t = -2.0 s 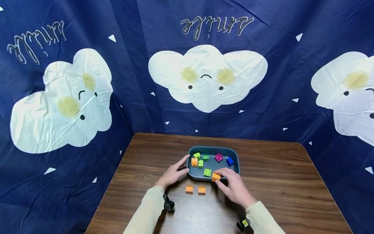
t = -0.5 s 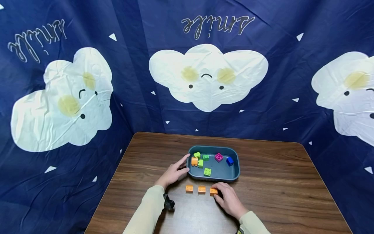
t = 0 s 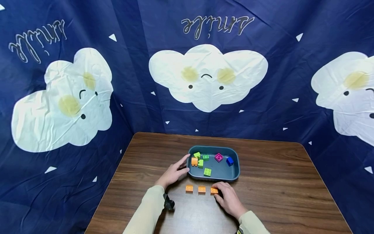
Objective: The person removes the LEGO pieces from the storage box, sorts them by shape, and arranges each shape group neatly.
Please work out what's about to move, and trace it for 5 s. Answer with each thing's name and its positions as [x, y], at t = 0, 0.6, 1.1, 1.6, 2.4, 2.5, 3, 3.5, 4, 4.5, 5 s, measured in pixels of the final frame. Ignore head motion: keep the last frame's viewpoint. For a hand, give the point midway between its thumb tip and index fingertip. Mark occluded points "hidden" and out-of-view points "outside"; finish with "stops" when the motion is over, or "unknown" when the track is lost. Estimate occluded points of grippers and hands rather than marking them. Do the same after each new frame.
right hand: [209, 193] [208, 193] [208, 194] [210, 192] [211, 168] [210, 167] [207, 161] [213, 160] [220, 161] [217, 160] [205, 159]

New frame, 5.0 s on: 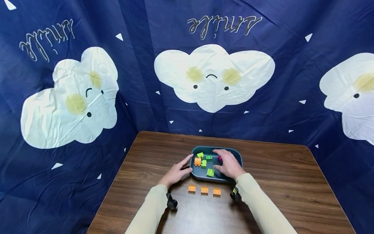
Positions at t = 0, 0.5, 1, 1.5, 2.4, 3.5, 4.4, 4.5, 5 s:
orange LEGO brick: [198, 162] [198, 162] [198, 162] [197, 162] [198, 168] [201, 163] [213, 158] [214, 158] [220, 158]
right hand: [208, 159] [199, 160] [194, 161] [192, 163] [193, 169] [195, 165] [206, 158] [207, 156] [213, 157]

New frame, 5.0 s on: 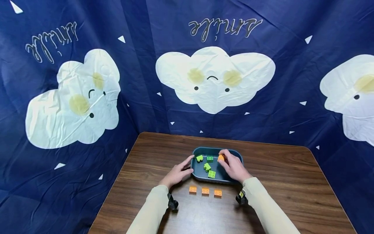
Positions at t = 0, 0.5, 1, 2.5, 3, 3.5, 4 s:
orange LEGO brick: [221, 159] [229, 160] [234, 162] [241, 183] [237, 192] [233, 196] [232, 195]
right hand: [214, 158] [220, 160] [225, 163] [235, 182] [230, 194] [227, 198] [225, 197]

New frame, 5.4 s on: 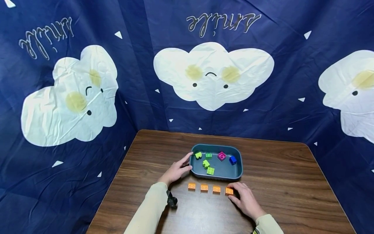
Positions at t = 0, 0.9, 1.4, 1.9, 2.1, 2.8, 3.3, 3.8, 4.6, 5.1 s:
right hand: [223, 193] [224, 194] [224, 186] [221, 167] [219, 163] [209, 155] [207, 155] [204, 157] [203, 159] [204, 162]

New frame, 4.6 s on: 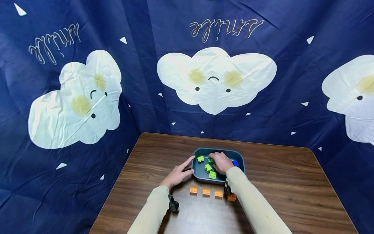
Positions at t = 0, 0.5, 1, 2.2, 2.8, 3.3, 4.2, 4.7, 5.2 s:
dark green LEGO brick: [210, 161] [212, 163] [214, 163] [219, 159] [226, 163] [235, 167] [246, 185] [246, 194] [245, 198]
right hand: [205, 163] [206, 165] [207, 165] [212, 161] [218, 164] [227, 168] [238, 186] [239, 195] [237, 199]

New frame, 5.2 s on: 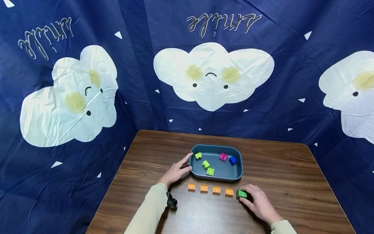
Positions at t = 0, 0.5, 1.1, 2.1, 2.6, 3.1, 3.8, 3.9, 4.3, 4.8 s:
right hand: [235, 195] [234, 196] [234, 196] [235, 196] [235, 195] [236, 184] [222, 168] [219, 167] [212, 165] [207, 168]

